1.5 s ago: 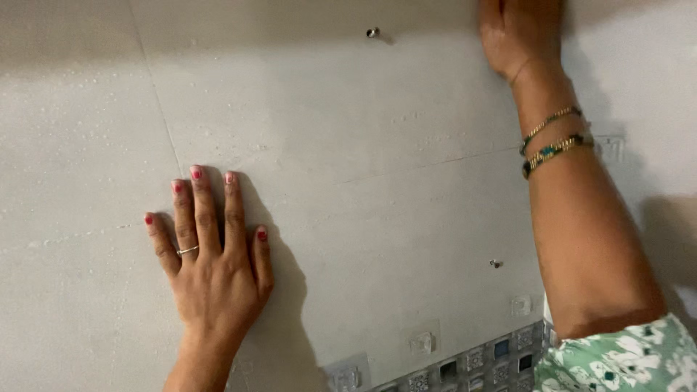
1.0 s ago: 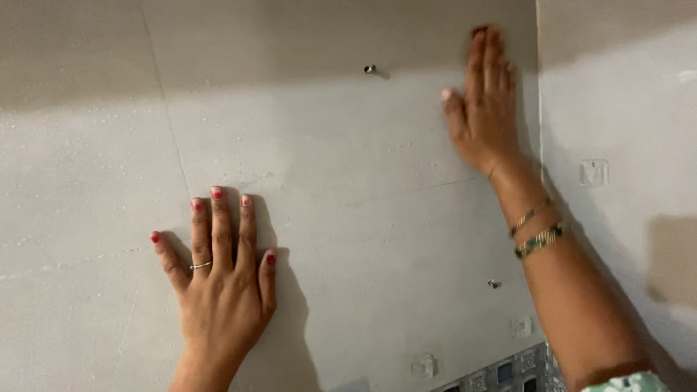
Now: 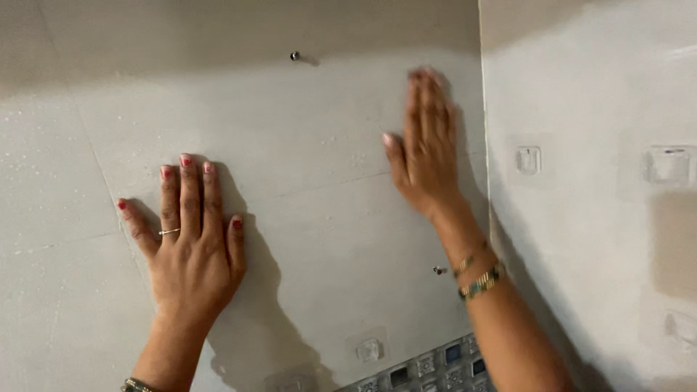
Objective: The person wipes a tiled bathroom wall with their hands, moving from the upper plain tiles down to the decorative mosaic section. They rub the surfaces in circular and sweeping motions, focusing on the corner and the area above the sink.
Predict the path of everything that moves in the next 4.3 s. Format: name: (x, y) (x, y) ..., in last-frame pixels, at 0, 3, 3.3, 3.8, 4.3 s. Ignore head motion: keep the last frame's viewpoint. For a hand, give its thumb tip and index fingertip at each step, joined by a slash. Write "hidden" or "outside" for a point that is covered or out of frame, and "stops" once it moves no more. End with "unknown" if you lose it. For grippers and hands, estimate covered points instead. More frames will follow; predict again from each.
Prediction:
left hand: (233, 216)/(205, 168) (184, 233)/(132, 185) (207, 268)/(165, 214) (240, 291)/(194, 252) (287, 314)/(261, 269)

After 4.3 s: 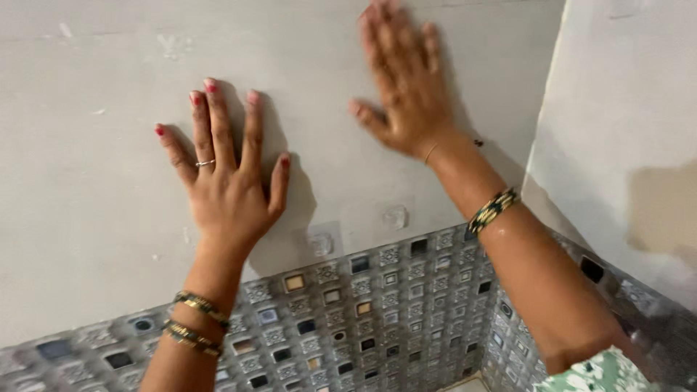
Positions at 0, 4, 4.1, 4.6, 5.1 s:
left hand: (286, 154)/(256, 99) (526, 144)/(535, 94) (529, 142)/(535, 92) (559, 168)/(569, 139) (574, 173)/(573, 171)

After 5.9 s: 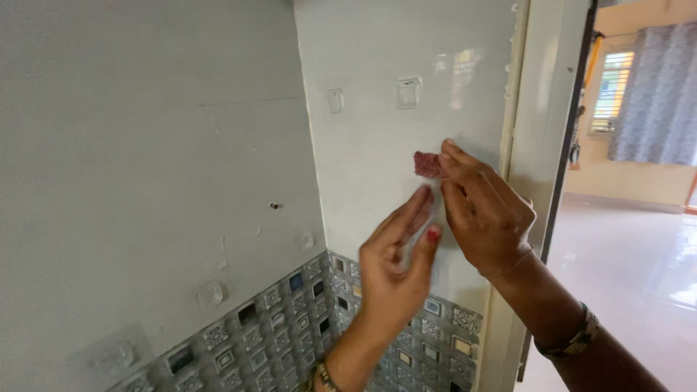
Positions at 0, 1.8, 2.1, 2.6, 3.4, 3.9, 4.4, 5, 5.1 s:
small maroon scrub pad: (429, 164) hidden hidden hidden hidden (385, 71) (393, 67) (446, 97) (413, 99)
left hand: (432, 225)/(434, 199) outside outside outside (378, 24)/(367, 13) (413, 119)/(392, 75) (411, 116)/(393, 75) (463, 149)/(434, 105) (449, 146)/(417, 108)
right hand: (450, 165)/(449, 144) (517, 159)/(544, 125) (523, 157)/(552, 127) (522, 154)/(548, 123) (516, 152)/(535, 128) (512, 156)/(531, 132) (514, 160)/(531, 137) (516, 159)/(536, 138) (516, 158)/(537, 137)

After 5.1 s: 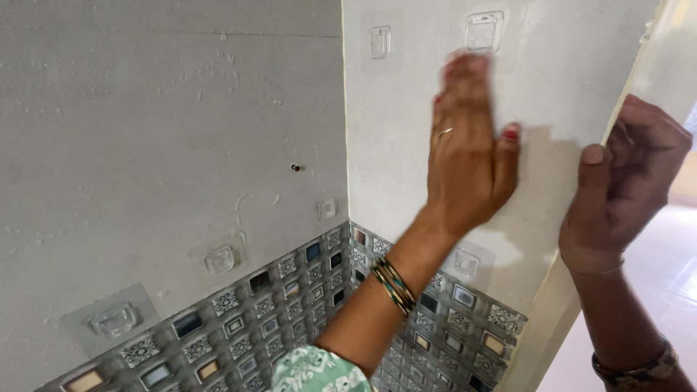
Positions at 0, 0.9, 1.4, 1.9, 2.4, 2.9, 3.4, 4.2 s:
small maroon scrub pad: (468, 60) hidden hidden (542, 77) (428, 78) (351, 79) (369, 85) (399, 94)
left hand: (506, 123)/(471, 71) outside (632, 72)/outside (549, 159)/(538, 82) (437, 66)/(417, 22) (380, 111)/(356, 73) (370, 58)/(368, 25) (427, 157)/(420, 123)
right hand: (593, 144)/(626, 120) (587, 149)/(618, 120) (603, 157)/(607, 127) (608, 158)/(596, 133) (594, 156)/(593, 136) (609, 175)/(579, 146) (576, 178)/(566, 163) (562, 189)/(553, 166)

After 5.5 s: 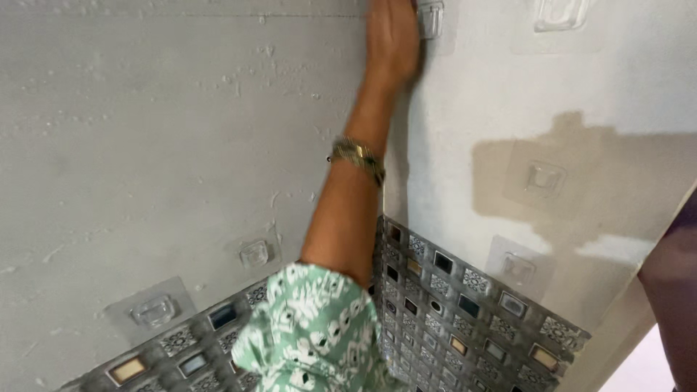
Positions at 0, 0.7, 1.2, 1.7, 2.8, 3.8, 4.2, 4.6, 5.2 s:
small maroon scrub pad: hidden (382, 122) (373, 178) hidden hidden (400, 174) hidden hidden hidden
left hand: (413, 21)/outside (383, 166)/(377, 131) (347, 203)/(372, 182) (338, 282)/(343, 247) (351, 250)/(355, 216) (355, 240)/(364, 206) (356, 240)/(366, 205) (358, 238)/(367, 203) (359, 235)/(367, 202)
right hand: (631, 184)/(629, 152) (487, 216)/(473, 184) (378, 208)/(371, 192) unknown

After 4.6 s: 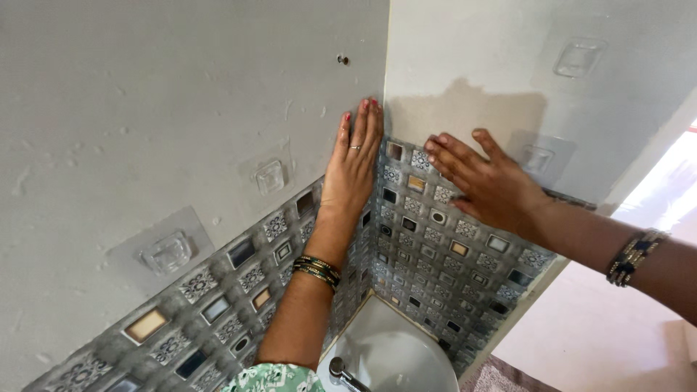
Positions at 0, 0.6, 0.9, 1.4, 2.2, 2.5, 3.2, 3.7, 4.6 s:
small maroon scrub pad: hidden hidden hidden (392, 107) hidden hidden hidden outside (635, 92)
left hand: (367, 156)/(378, 110) (369, 152)/(378, 108) (370, 154)/(376, 111) (370, 156)/(369, 116) (373, 151)/(371, 113) (369, 151)/(369, 112) (374, 150)/(380, 108) (377, 151)/(383, 110) (383, 152)/(386, 112)
right hand: (451, 207)/(429, 158) (448, 196)/(435, 137) (433, 175)/(409, 121) (405, 163)/(389, 105) outside (433, 32)/outside unknown

